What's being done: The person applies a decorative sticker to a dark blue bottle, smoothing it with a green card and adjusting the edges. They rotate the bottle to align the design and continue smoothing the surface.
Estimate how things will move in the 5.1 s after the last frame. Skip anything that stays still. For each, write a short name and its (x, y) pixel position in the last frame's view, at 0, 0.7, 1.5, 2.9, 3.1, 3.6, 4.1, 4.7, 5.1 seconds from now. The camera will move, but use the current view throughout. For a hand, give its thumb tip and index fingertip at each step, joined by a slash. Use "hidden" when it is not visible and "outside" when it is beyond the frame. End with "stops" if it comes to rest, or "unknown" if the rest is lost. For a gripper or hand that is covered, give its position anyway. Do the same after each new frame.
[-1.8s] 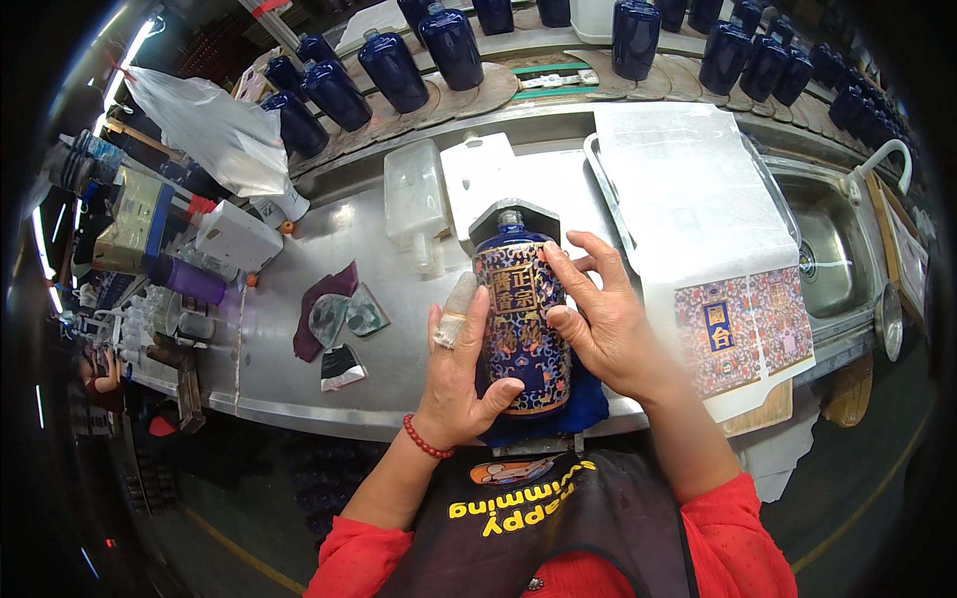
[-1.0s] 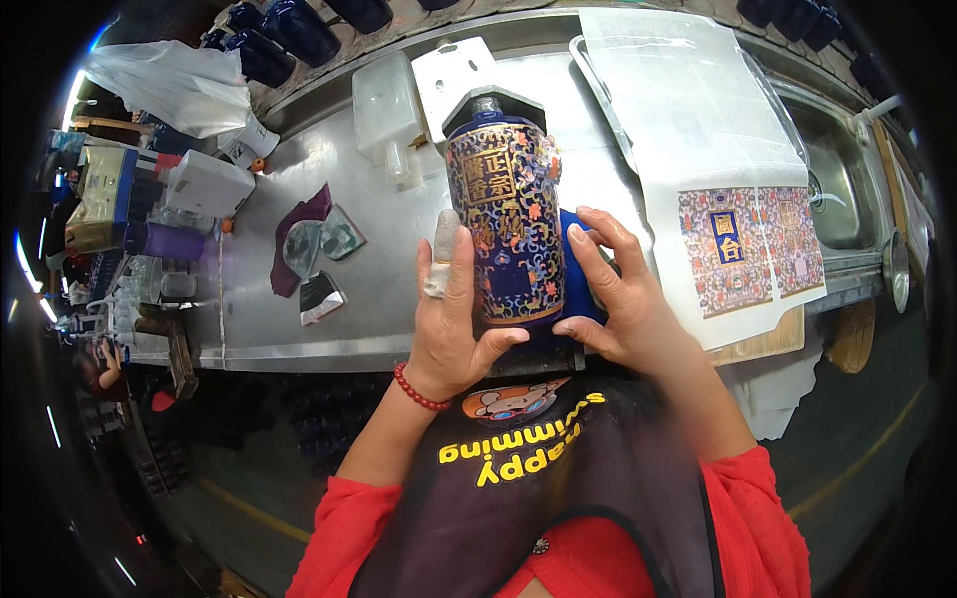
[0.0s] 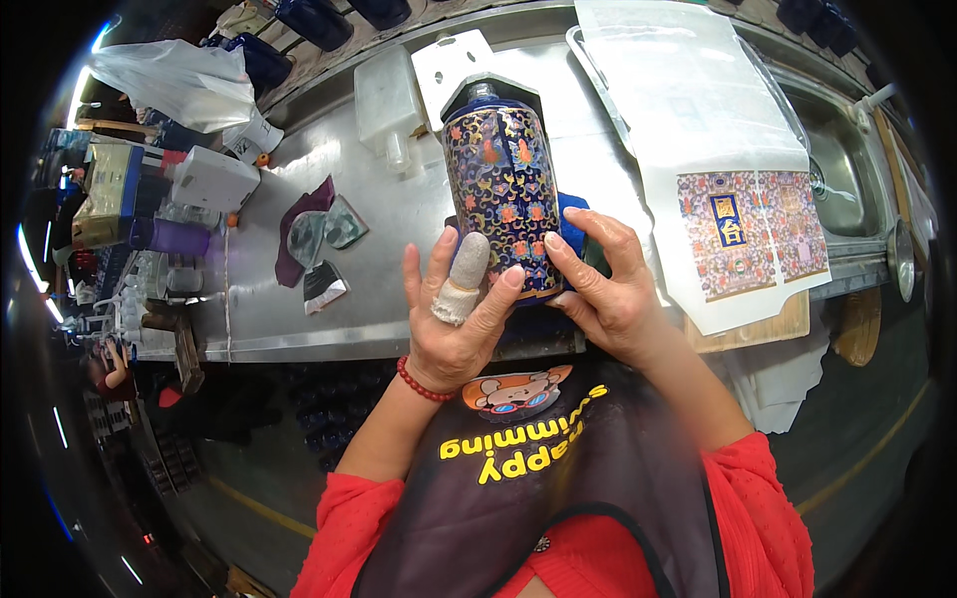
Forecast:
green card: hidden hidden (597, 270) (602, 269) (590, 271) (571, 271) (594, 263) (612, 271) (611, 274)
left hand: (496, 296)/(521, 270) (511, 315)/(513, 271) (534, 308)/(504, 258) (514, 298)/(499, 250) (513, 299)/(499, 253) (510, 300)/(502, 257) (514, 304)/(499, 248) (509, 302)/(498, 242) (513, 299)/(499, 238)
right hand: (560, 295)/(547, 242) (562, 297)/(550, 237) (588, 280)/(580, 252) (587, 280)/(585, 251) (584, 281)/(576, 259) (581, 278)/(570, 260) (590, 276)/(581, 251) (598, 284)/(598, 255) (597, 287)/(599, 258)

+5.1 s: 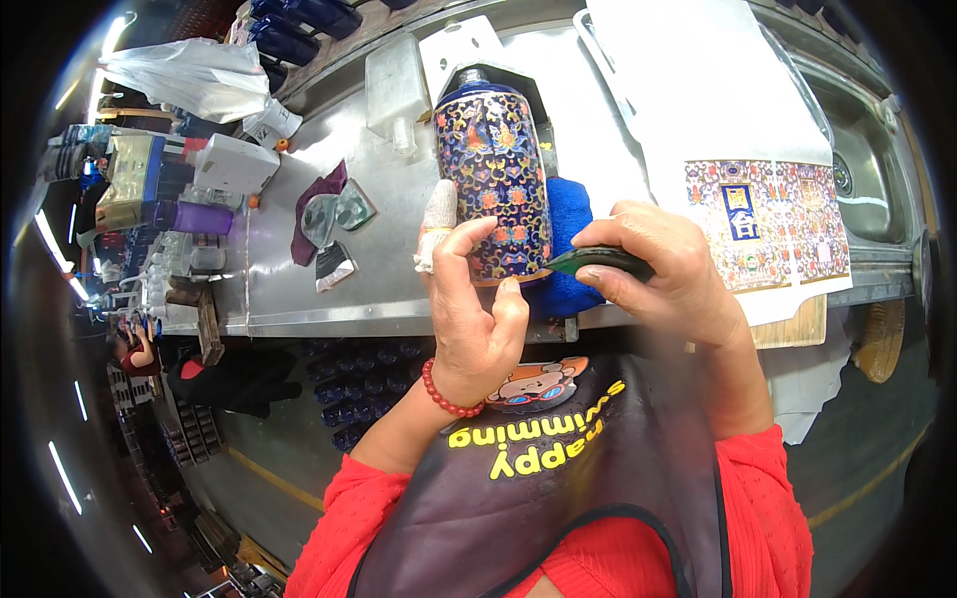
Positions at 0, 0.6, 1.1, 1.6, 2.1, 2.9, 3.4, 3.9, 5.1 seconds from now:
green card: (600, 262) (577, 305) (551, 302) (561, 295) (561, 295) (557, 303) (589, 291) (587, 297) (560, 300)
left hand: (503, 283)/(486, 222) (500, 278)/(478, 223) (491, 282)/(479, 234) (492, 282)/(496, 260) (507, 283)/(495, 235) (502, 304)/(510, 276) (514, 309)/(530, 282) (516, 312)/(536, 282) (507, 313)/(531, 290)
right hand: (585, 275)/(586, 244) (575, 309)/(573, 290) (572, 335)/(556, 311) (577, 328)/(561, 303) (581, 324)/(567, 295) (575, 324)/(562, 301) (578, 297)/(585, 274) (577, 295)/(581, 272) (577, 323)/(565, 301)

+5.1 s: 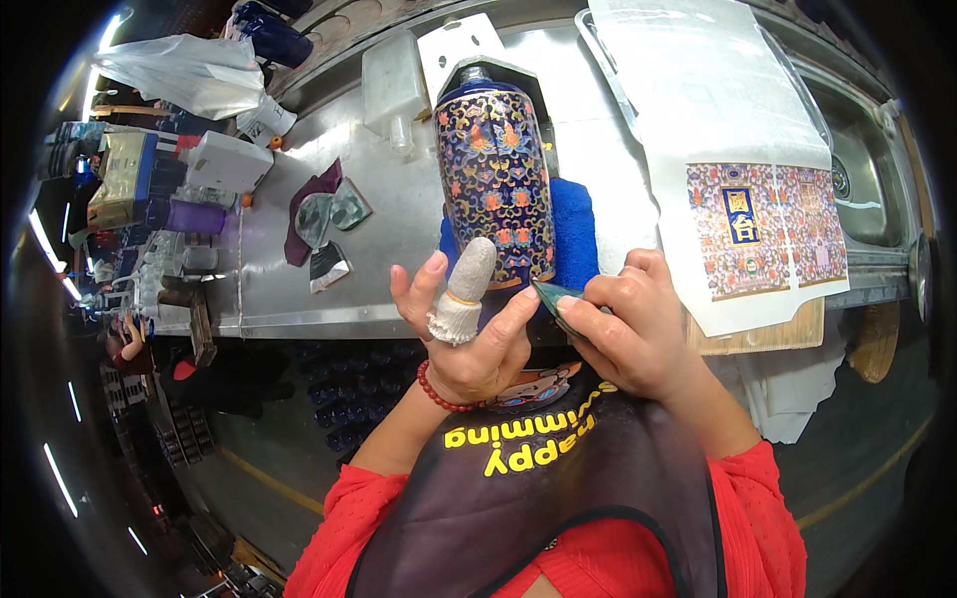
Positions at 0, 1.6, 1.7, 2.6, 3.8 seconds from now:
green card: (562, 303) (587, 258) (587, 258) (585, 259) (593, 259)
left hand: (507, 316)/(532, 293) (495, 293)/(482, 266) stops
right hand: (579, 326)/(569, 305) (550, 272)/(564, 256) (550, 271)/(565, 256) (551, 272)/(566, 255) (570, 260)/(573, 241)

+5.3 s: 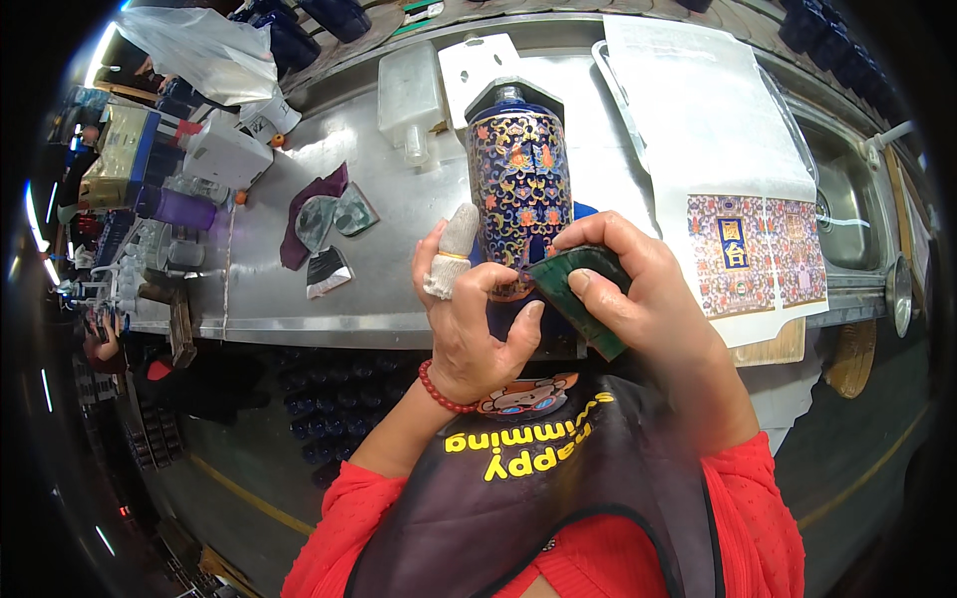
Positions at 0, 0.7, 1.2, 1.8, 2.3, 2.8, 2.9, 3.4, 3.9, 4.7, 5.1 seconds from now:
green card: (583, 296) (616, 310) (603, 315) (593, 316) (595, 308) (606, 298) (603, 299) (598, 306) hidden hidden hidden
left hand: (532, 301)/(508, 268) (471, 287)/(466, 262) (525, 312)/(524, 285) (526, 312)/(518, 282) (523, 321)/(552, 308) (494, 321)/(525, 304) (494, 320)/(516, 302) (495, 304)/(471, 256) (496, 302)/(471, 243) (490, 324)/(483, 281) (503, 334)/(507, 286)
right hand: (581, 275)/(565, 241) (612, 293)/(601, 269) (599, 300)/(588, 274) (591, 304)/(581, 273) (595, 290)/(586, 260) (596, 321)/(564, 283) (591, 325)/(555, 286) (586, 331)/(545, 298) (597, 311)/(562, 269) (616, 289)/(594, 239) (614, 294)/(590, 246)

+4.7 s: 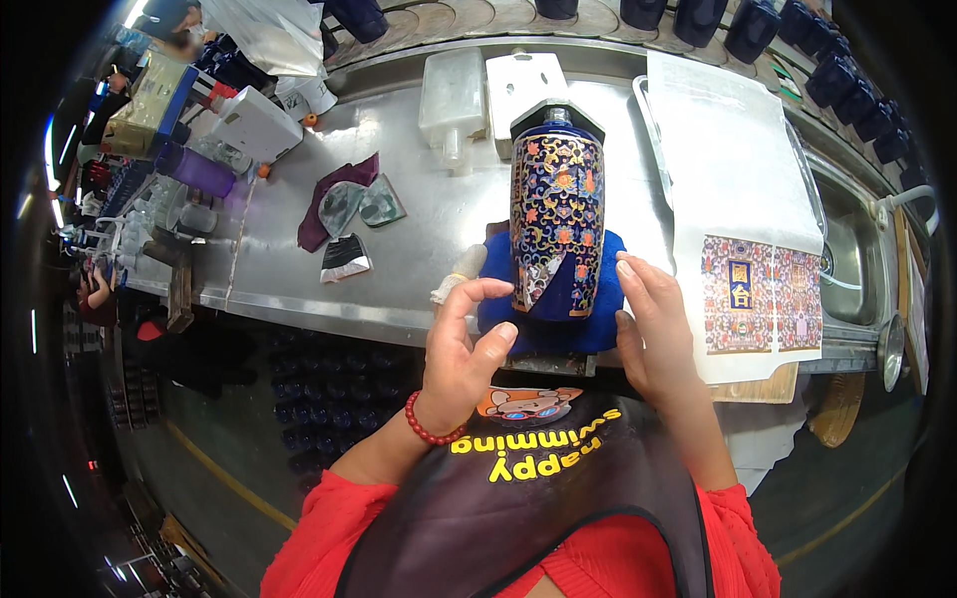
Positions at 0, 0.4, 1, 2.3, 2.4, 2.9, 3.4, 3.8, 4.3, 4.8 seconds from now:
left hand: (509, 332)/(507, 289) (521, 343)/(533, 297) (546, 339)/(545, 281) (544, 358)/(548, 298) (542, 360)/(548, 304) (535, 349)/(548, 313) (539, 372)/(546, 318) (554, 327)/(563, 250) (554, 236)/(546, 162) (573, 230)/(556, 150)
right hand: (629, 314)/(619, 265) (627, 318)/(613, 271) (589, 340)/(586, 287) (584, 340)/(577, 291) (588, 340)/(570, 302) (593, 340)/(567, 307) (594, 346)/(562, 315) (594, 350)/(562, 318) (596, 354)/(563, 320) (595, 359)/(559, 327)

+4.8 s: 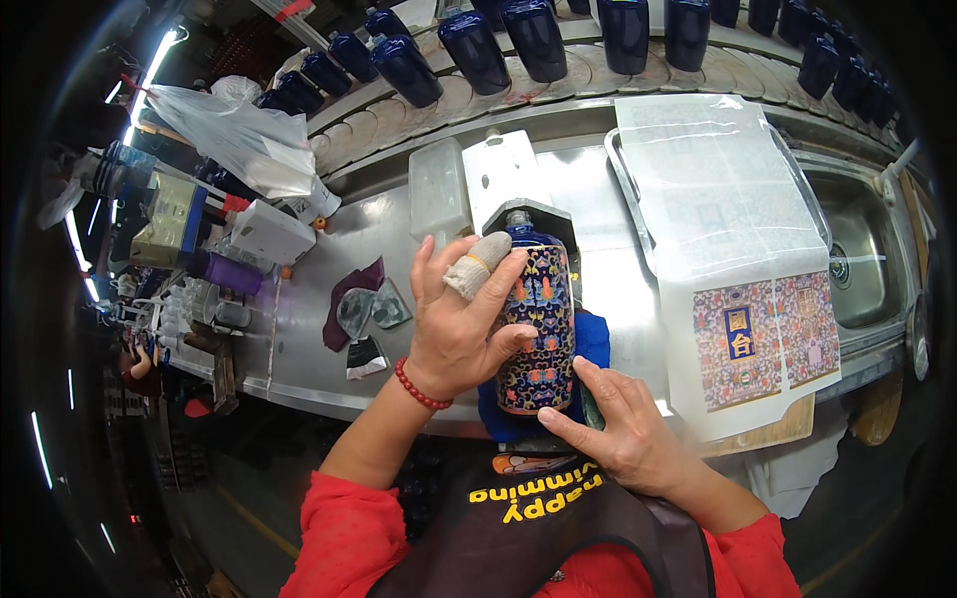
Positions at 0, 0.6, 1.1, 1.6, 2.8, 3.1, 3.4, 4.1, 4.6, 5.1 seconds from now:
green card: (592, 408) (597, 390) (586, 277) (587, 273) (590, 262) (592, 262) (590, 263) (591, 296) (597, 313) (596, 334)
left hand: (540, 334)/(518, 255) (535, 340)/(504, 246) (537, 347)/(504, 250) (541, 330)/(521, 246) (539, 330)/(517, 248) (540, 333)/(520, 251) (538, 337)/(515, 251) (548, 370)/(524, 278) (548, 384)/(523, 287) (547, 408)/(525, 313)
right hand: (587, 437)/(546, 414) (595, 416)/(557, 383) (585, 309)/(544, 252) (583, 307)/(546, 248) (589, 295)/(546, 248) (593, 296)/(549, 249) (594, 298)/(551, 247) (585, 326)/(548, 278) (591, 345)/(555, 293) (591, 364)/(555, 316)

